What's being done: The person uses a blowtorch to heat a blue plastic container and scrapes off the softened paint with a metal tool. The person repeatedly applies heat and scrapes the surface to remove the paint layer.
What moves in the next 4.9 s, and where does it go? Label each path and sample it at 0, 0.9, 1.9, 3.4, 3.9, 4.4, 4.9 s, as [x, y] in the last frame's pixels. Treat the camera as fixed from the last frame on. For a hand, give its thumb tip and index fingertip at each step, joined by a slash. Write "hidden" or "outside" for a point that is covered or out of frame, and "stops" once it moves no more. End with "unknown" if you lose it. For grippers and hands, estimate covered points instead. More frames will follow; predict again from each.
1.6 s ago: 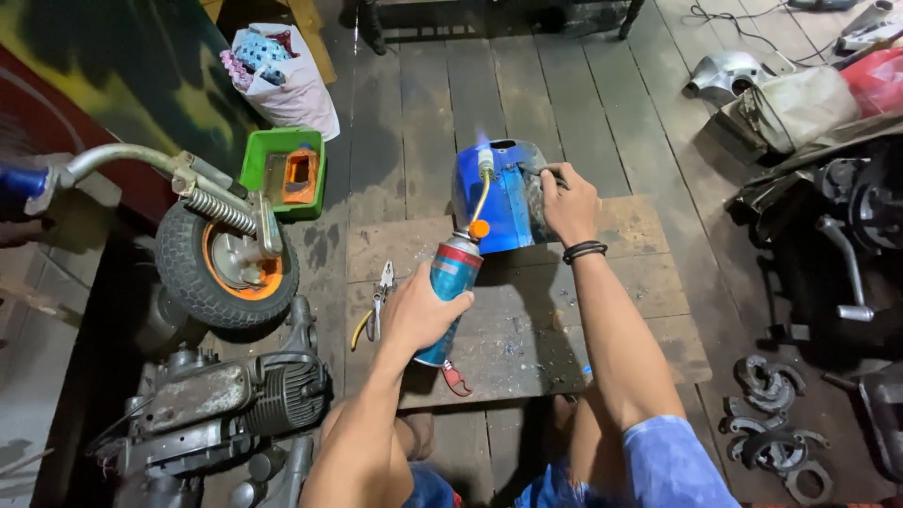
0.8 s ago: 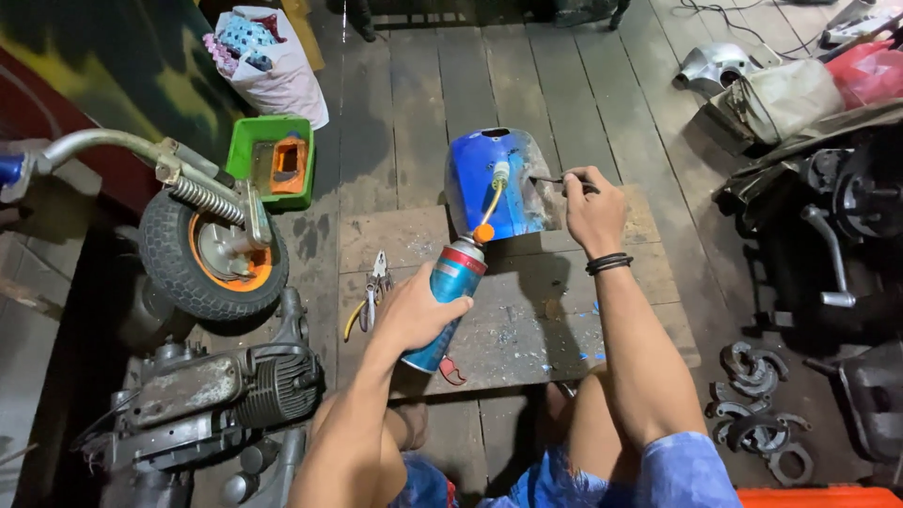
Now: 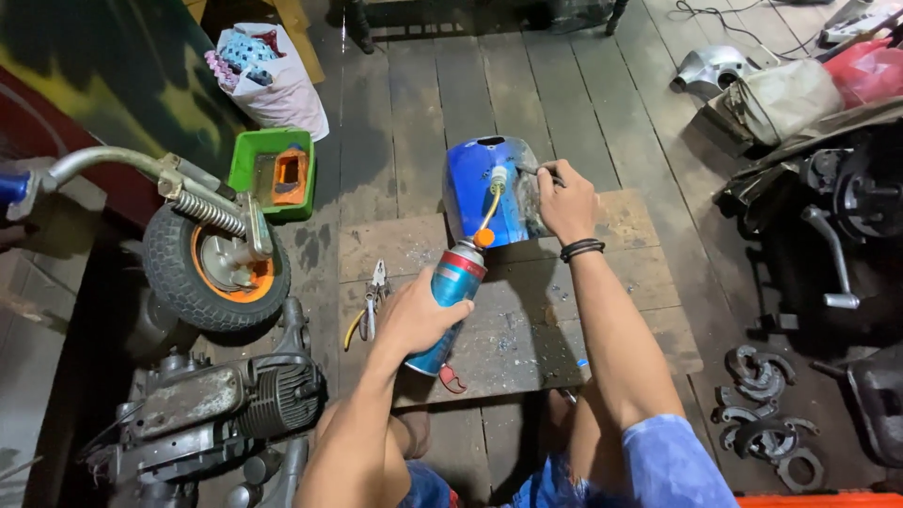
blue gas canister blowtorch: [453, 288] [465, 281] [475, 282] [477, 282] [475, 282] [474, 280] [442, 267]
flat metal scraper: [546, 172] [560, 180] [566, 188] [567, 189] [567, 189] [567, 188] [551, 179]
left hand: [476, 307]/[446, 277] [488, 303]/[460, 272] [494, 305]/[466, 276] [495, 306]/[466, 273] [496, 305]/[466, 272] [495, 302]/[463, 270] [468, 282]/[429, 255]
right hand: [544, 171]/[539, 175] [564, 178]/[560, 178] [572, 186]/[572, 186] [572, 187]/[573, 188] [571, 187]/[572, 187] [571, 188]/[573, 188] [555, 175]/[555, 178]

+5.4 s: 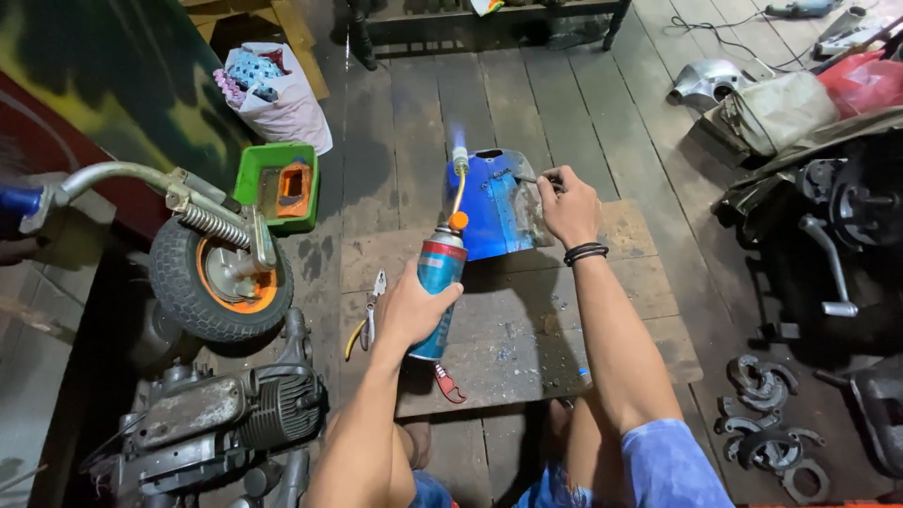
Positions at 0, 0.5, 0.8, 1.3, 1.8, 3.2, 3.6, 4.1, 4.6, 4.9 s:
blue gas canister blowtorch: [439, 274] [439, 272] [436, 271] [437, 273] [439, 275] [435, 327] [435, 362] [441, 364] [438, 374] [437, 379]
flat metal scraper: [540, 181] [537, 178] [533, 179] [530, 176] [536, 181] [566, 218] [572, 225] [578, 233] stops
left hand: [466, 289]/[427, 263] [464, 288]/[425, 262] [460, 288]/[424, 262] [461, 290]/[425, 266] [462, 294]/[427, 269] [457, 351]/[428, 314] [454, 387]/[428, 347] [459, 395]/[434, 349] [455, 402]/[430, 353] [453, 408]/[430, 357]
right hand: [541, 180]/[543, 180] [537, 179]/[540, 178] [533, 179]/[536, 179] [532, 178]/[534, 176] [537, 179]/[542, 178] [573, 216]/[570, 210] [578, 227]/[575, 219] [582, 233]/[577, 223] stops

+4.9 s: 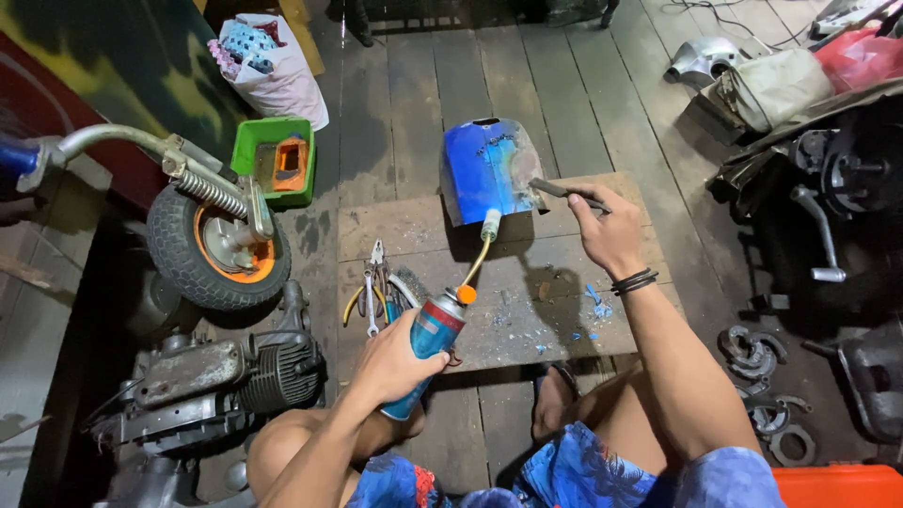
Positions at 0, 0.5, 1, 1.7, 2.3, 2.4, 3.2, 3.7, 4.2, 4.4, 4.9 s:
flat metal scraper: [570, 195] [568, 195] [565, 201] [552, 212] [546, 226] [547, 225] [545, 208] stops
right hand: [575, 195]/[569, 189] [577, 197]/[569, 191] [569, 201]/[565, 196] [556, 213]/[550, 208] [544, 227]/[540, 223] [544, 224]/[539, 223] [541, 207]/[546, 207] [540, 206]/[546, 201] [542, 202]/[543, 201] stops

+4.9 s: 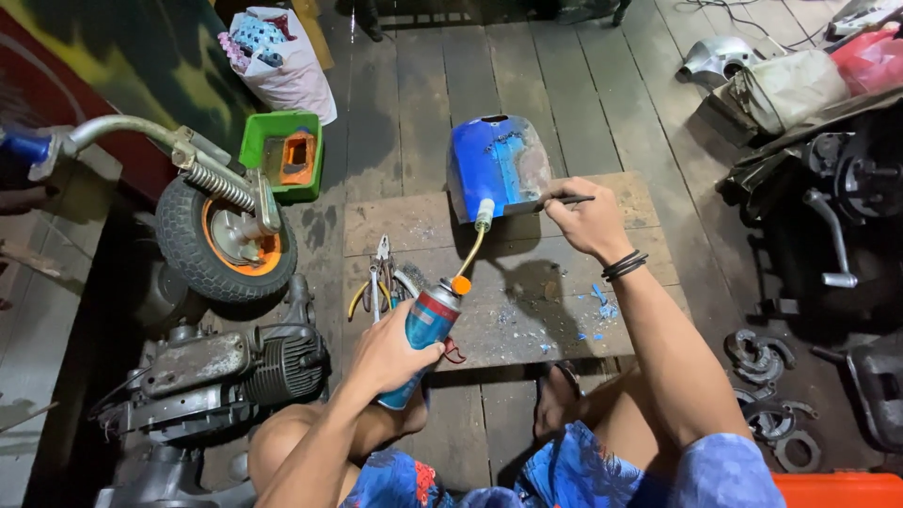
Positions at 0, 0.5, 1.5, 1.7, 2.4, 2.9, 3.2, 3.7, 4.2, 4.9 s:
flat metal scraper: [549, 202] [542, 208] [548, 200] [546, 201] [552, 198] [553, 200] [554, 200] [573, 199] [564, 203] [546, 225]
right hand: [546, 203]/[547, 203] [540, 210]/[538, 209] [545, 201]/[546, 199] [544, 202]/[546, 202] [551, 199]/[552, 199] [553, 201]/[558, 205] [554, 200]/[557, 203] [577, 197]/[575, 199] [563, 202]/[564, 205] [545, 219]/[549, 226]

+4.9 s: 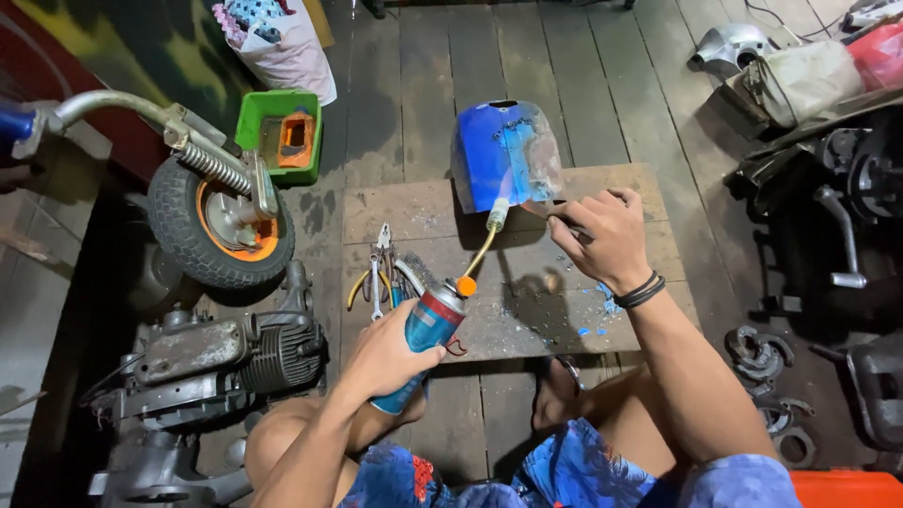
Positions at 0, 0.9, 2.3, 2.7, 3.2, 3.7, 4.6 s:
flat metal scraper: [555, 219] [548, 229] [546, 217] [546, 210] [543, 200] [540, 193] [529, 168]
right hand: [554, 213]/[557, 220] [547, 229]/[551, 233] [542, 218]/[549, 221] [539, 210]/[553, 216] [536, 200]/[542, 205] [532, 196]/[544, 199] [526, 166]/[534, 173]

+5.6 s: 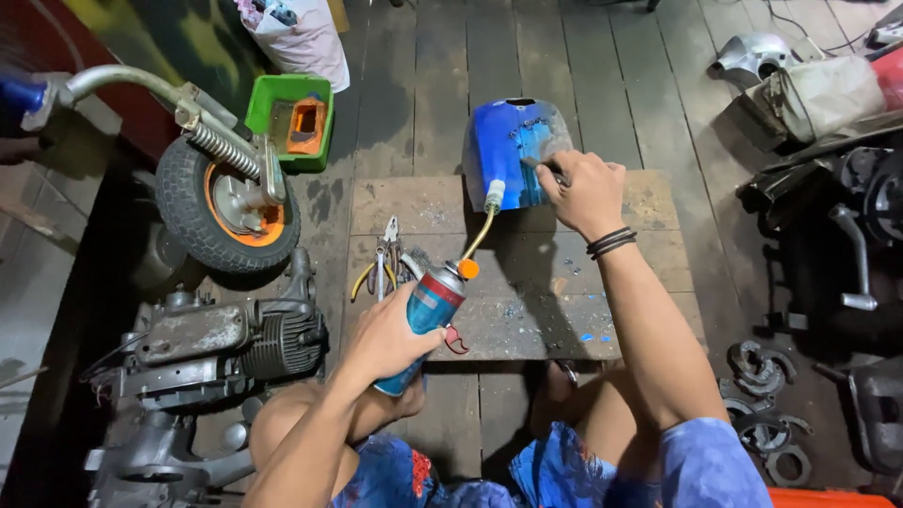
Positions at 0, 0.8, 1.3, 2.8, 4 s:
blue gas canister blowtorch: [432, 308] [448, 310] [478, 308] [494, 288] [490, 294]
flat metal scraper: [545, 169] [597, 181] [612, 184] [583, 242] [552, 266]
left hand: [451, 334]/[424, 285] [465, 342]/[440, 292] [493, 341]/[466, 292] [514, 311]/[476, 270] [512, 319]/[471, 276]
right hand: [542, 166]/[549, 174] [599, 178]/[598, 176] [617, 183]/[614, 178] [547, 260]/[561, 232] [529, 263]/[531, 249]

